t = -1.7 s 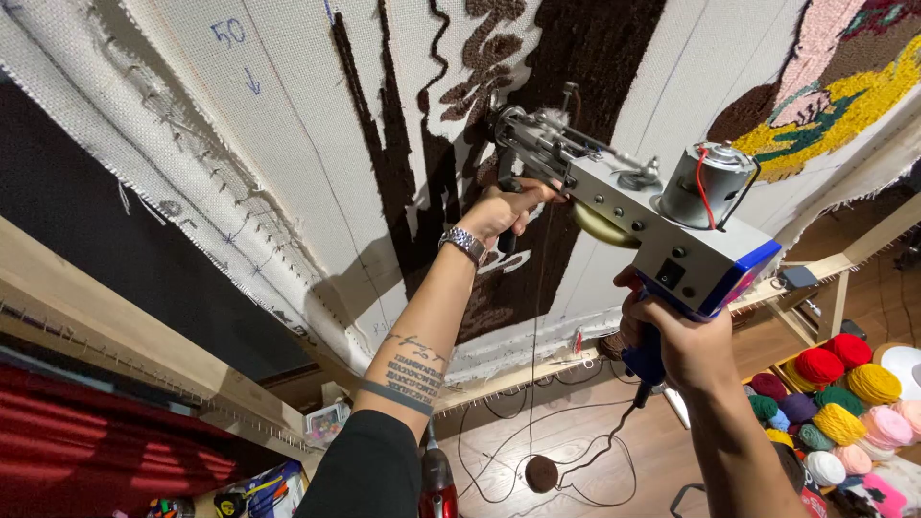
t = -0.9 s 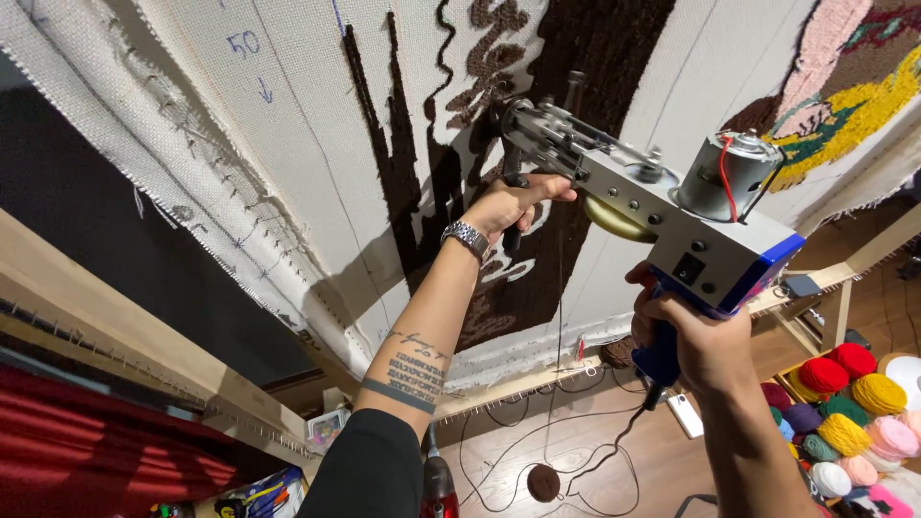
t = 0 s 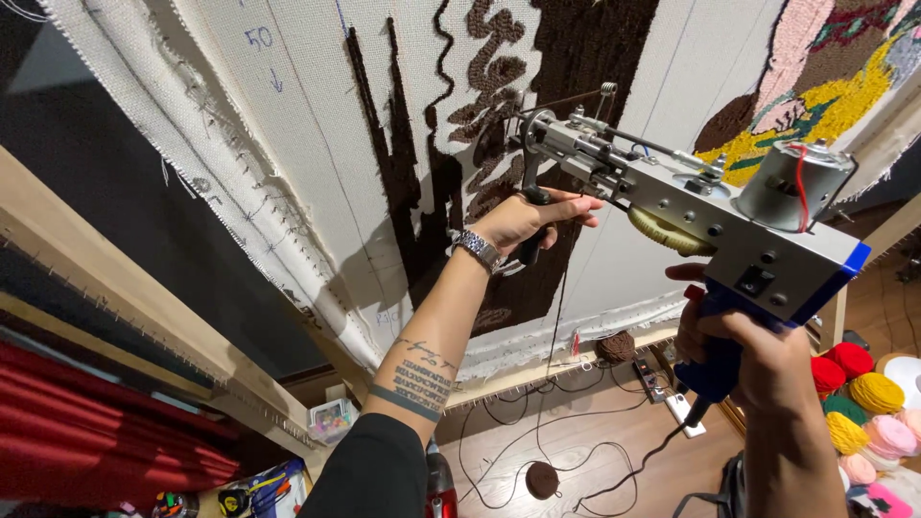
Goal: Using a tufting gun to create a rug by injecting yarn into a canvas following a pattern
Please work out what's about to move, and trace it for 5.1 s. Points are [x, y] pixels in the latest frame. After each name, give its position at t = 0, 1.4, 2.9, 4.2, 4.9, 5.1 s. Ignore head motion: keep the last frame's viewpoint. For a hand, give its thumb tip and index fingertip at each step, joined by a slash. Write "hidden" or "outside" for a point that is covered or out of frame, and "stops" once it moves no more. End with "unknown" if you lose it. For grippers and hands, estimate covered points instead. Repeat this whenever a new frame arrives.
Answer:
silver and blue tufting gun: [727, 235] [731, 267] [721, 275] [696, 262] [656, 252] [667, 257]
left hand: [584, 205]/[599, 207] [497, 148]/[497, 145] [528, 205]/[515, 207] [583, 237]/[587, 244] [558, 216]/[561, 215] [566, 220]/[565, 221]
right hand: [708, 327]/[673, 270] [720, 352]/[704, 320] [714, 359]/[686, 313] [688, 346]/[654, 294] [644, 324]/[628, 277] [651, 333]/[644, 288]

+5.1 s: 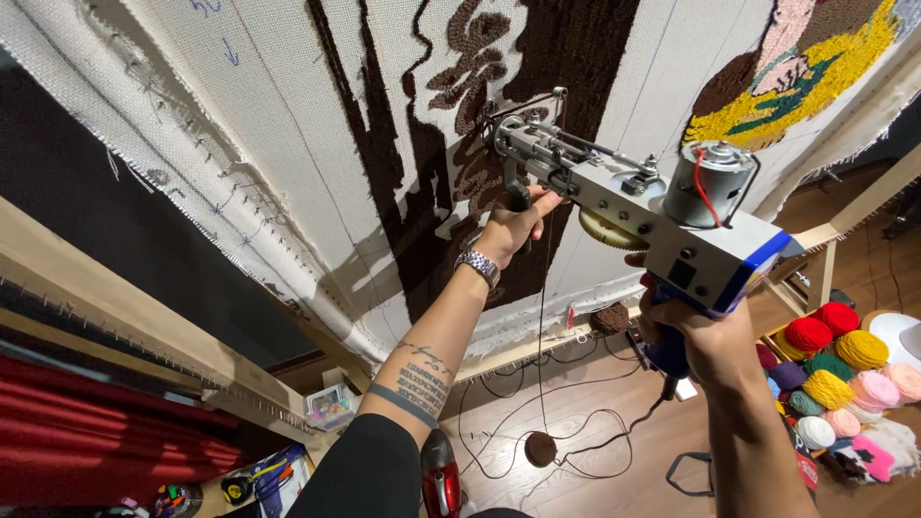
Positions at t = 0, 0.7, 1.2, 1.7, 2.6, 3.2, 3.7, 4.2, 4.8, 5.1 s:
silver and blue tufting gun: [665, 233] [676, 270] [649, 274] [647, 274] [626, 261] [651, 263] [641, 254] [637, 271] [638, 272] [624, 257]
left hand: [557, 197]/[556, 196] [555, 228]/[561, 226] [538, 235]/[538, 227] [534, 242]/[534, 234] [529, 232]/[524, 228] [533, 231]/[533, 235] [530, 226]/[524, 223] [538, 234]/[536, 230] [536, 236]/[532, 230] [528, 224]/[524, 220]
right hand: [651, 315]/[643, 268] [668, 349]/[647, 305] [620, 348]/[634, 337] [614, 344]/[633, 346] [607, 332]/[618, 331] [649, 343]/[625, 304] [606, 324]/[627, 312] [632, 347]/[630, 341] [631, 340]/[632, 328] [611, 318]/[619, 308]

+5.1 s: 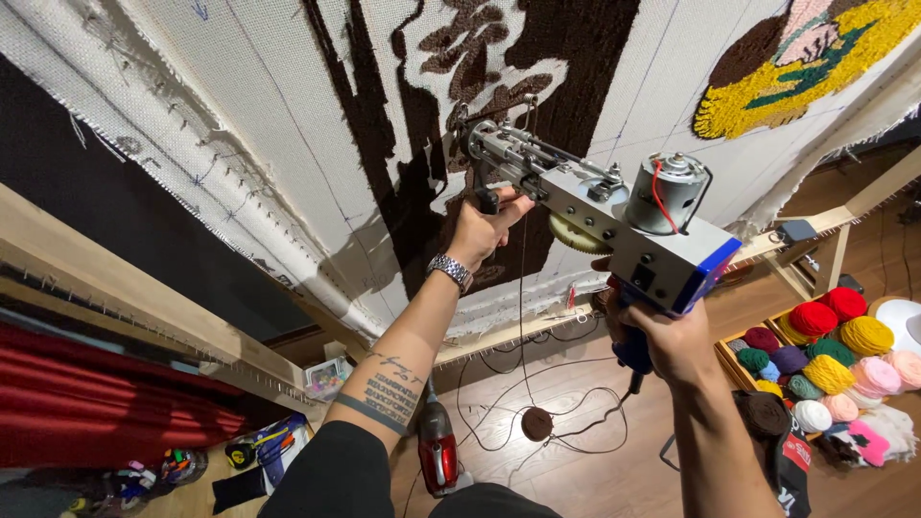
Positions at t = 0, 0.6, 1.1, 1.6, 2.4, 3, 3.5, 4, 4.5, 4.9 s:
silver and blue tufting gun: [626, 240] [587, 223] [587, 215] [632, 228] [686, 254] [658, 244] [652, 237] [654, 237] [654, 240] [646, 238]
left hand: [527, 202]/[523, 197] [522, 180]/[517, 190] [508, 187]/[505, 193] [529, 199]/[528, 201] [550, 209]/[553, 205] [543, 222]/[548, 226] [538, 229]/[516, 255] [530, 237]/[534, 235] [538, 231]/[531, 240] [544, 225]/[540, 220]
right hand: [608, 305]/[616, 295] [582, 273]/[592, 276] [560, 265]/[568, 269] [600, 286]/[612, 290] [680, 333]/[662, 306] [649, 323]/[632, 293] [648, 321]/[617, 276] [649, 320]/[618, 281] [647, 321]/[620, 284] [640, 321]/[610, 278]

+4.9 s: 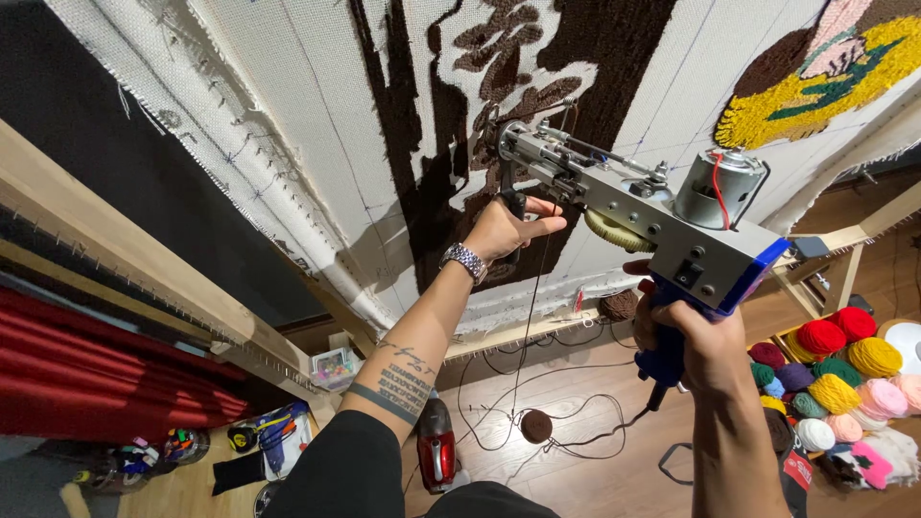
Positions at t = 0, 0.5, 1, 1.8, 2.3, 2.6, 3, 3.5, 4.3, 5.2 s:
silver and blue tufting gun: [666, 236] [614, 222] [595, 211] [635, 222] [688, 235] [703, 247] [684, 250] [672, 239] [675, 230] [600, 217]
left hand: [563, 220]/[559, 216] [547, 199]/[540, 195] [530, 180]/[522, 173] [549, 194]/[543, 184] [562, 197]/[571, 202] [569, 210]/[574, 215] [561, 230]/[563, 237] [550, 222]/[553, 234] [554, 221]/[547, 229] [538, 191]/[531, 185]
right hand: [658, 316]/[629, 272] [605, 289]/[598, 280] [598, 275]/[598, 275] [610, 287]/[613, 271] [677, 325]/[647, 275] [690, 332]/[656, 283] [676, 333]/[651, 289] [662, 323]/[634, 281] [667, 313]/[635, 274] [596, 280]/[597, 271]

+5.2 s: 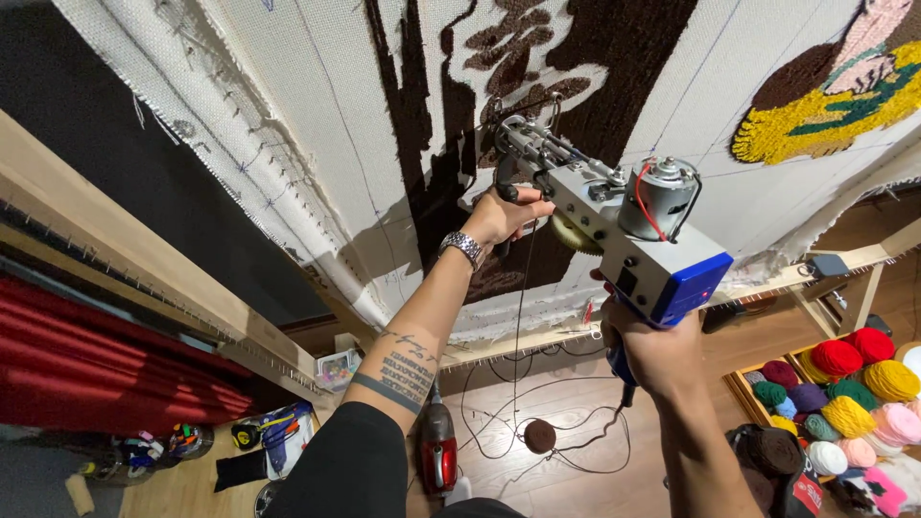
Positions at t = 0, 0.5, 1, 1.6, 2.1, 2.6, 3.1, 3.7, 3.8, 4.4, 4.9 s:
silver and blue tufting gun: [616, 237] [610, 233] [621, 227] [706, 260] [740, 282] [695, 261] [666, 245] [613, 229] [615, 226] [630, 232] [704, 272]
left hand: [552, 206]/[544, 199] [535, 187]/[529, 183] [540, 182]/[538, 175] [578, 227]/[585, 232] [605, 240]/[596, 247] [577, 240]/[571, 248] [571, 223]/[565, 230] [553, 198]/[541, 186] [556, 194]/[547, 181] [558, 199]/[549, 183] [584, 233]/[591, 229]
right hand: [611, 306]/[612, 297] [597, 289]/[597, 300] [605, 286]/[609, 282] [696, 350]/[666, 297] [730, 369]/[701, 317] [689, 350]/[662, 302] [656, 325]/[640, 282] [614, 295]/[608, 292] [605, 291]/[600, 290] [613, 299]/[615, 292] [689, 359]/[675, 301]

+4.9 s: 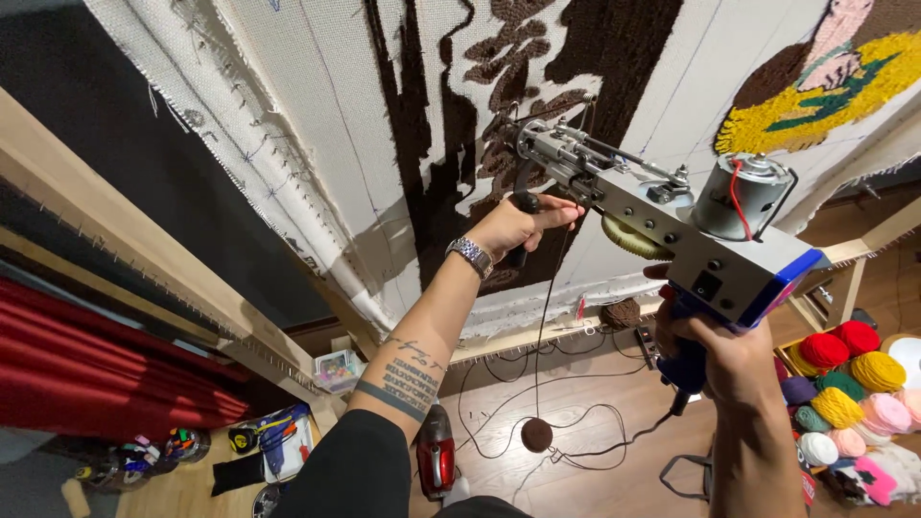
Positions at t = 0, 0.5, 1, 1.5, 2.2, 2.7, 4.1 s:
silver and blue tufting gun: [684, 245] [720, 250] [752, 256] [708, 257] [550, 224] [461, 235] [475, 287]
left hand: [573, 215]/[579, 212] [589, 218]/[587, 216] [604, 210]/[601, 209] [576, 238]/[574, 231] [443, 242]/[453, 240] [377, 270]/[386, 291] [392, 300]/[387, 314]
right hand: [671, 323]/[658, 273] [703, 330]/[701, 304] [734, 342]/[712, 297] [701, 337]/[698, 320] [685, 183]/[597, 181] [508, 151]/[503, 126] [489, 152]/[495, 106]

